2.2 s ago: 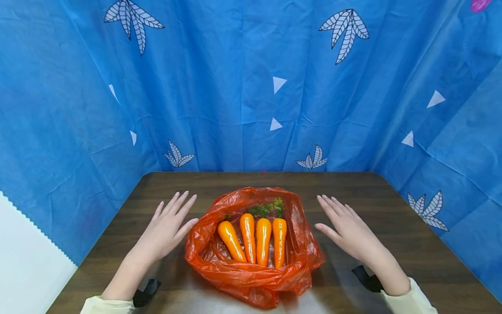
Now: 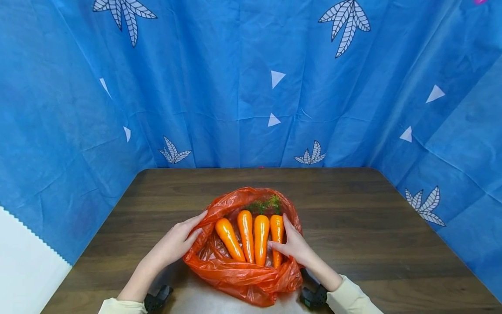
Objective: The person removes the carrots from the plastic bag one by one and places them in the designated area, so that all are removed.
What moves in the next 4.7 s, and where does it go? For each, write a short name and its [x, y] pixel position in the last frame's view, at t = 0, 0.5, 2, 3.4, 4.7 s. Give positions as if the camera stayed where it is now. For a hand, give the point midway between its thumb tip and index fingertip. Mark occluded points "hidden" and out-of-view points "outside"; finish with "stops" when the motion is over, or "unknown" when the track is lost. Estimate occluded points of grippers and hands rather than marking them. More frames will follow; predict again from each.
orange toy carrot with green top: [277, 234] [279, 232] [283, 221] [308, 208] [344, 209]
right hand: [276, 229] [280, 229] [286, 217] [311, 202] [349, 207]

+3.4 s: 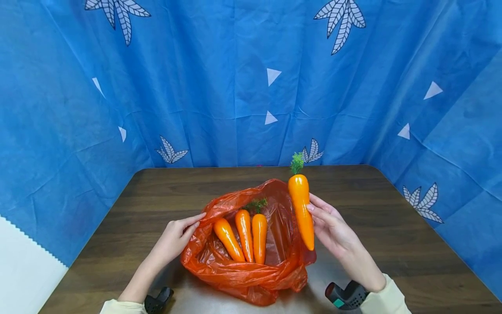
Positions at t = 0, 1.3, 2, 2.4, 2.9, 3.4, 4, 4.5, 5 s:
orange toy carrot with green top: [302, 207] [340, 207] [340, 213] [338, 214] [337, 217] [335, 218] [336, 219] [358, 224] [358, 224]
right hand: [306, 200] [346, 205] [347, 211] [345, 212] [344, 215] [343, 215] [343, 213] [330, 194] [319, 193]

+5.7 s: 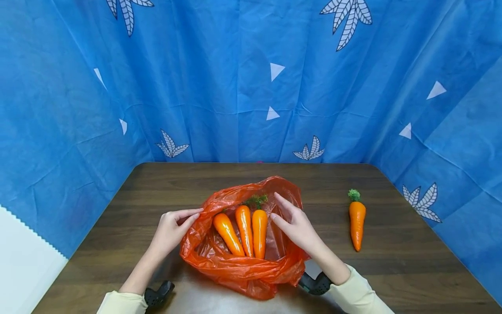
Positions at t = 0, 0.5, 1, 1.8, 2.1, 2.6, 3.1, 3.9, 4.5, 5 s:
orange toy carrot with green top: [260, 230] [260, 230] [260, 230] [261, 228] [262, 225] [263, 224] [263, 224] [265, 223] [267, 222] [270, 221]
right hand: [272, 206] [264, 214] [261, 224] [261, 236] [266, 234] [268, 233] [268, 236] [271, 232] [275, 230] [281, 231]

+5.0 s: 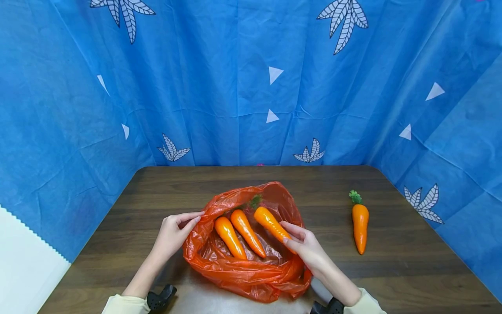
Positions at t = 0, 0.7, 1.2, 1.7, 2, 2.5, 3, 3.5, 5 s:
orange toy carrot with green top: [271, 223] [282, 216] [289, 210] [294, 209] [305, 200] [322, 192] [334, 195] [331, 202] [332, 214]
right hand: [281, 233] [294, 228] [302, 220] [312, 215] [322, 209] [339, 203] [349, 203] [346, 211] [339, 224]

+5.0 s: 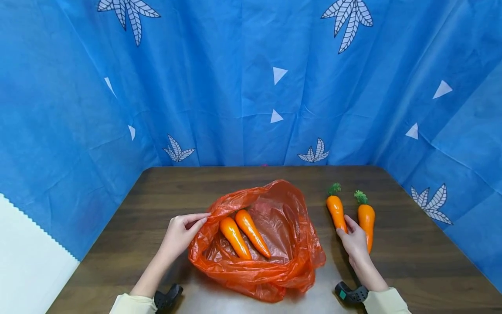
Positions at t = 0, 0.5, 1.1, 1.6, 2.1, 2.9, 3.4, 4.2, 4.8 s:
right hand: [344, 225] [344, 223] [344, 213] [318, 204] [285, 216] [263, 246] [264, 246] [269, 239] [275, 233]

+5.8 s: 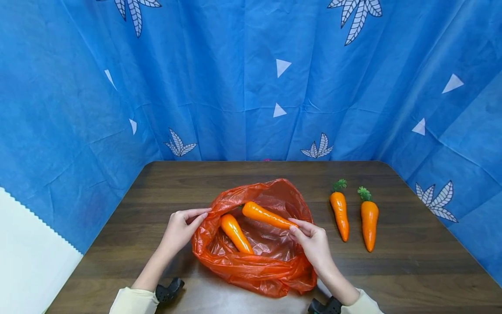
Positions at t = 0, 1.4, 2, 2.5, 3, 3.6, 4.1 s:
orange toy carrot with green top: [264, 215] [266, 216] [265, 216] [271, 207] [279, 199] [310, 181] [324, 184]
right hand: [291, 226] [299, 225] [300, 222] [306, 216] [315, 212] [338, 204] [346, 207]

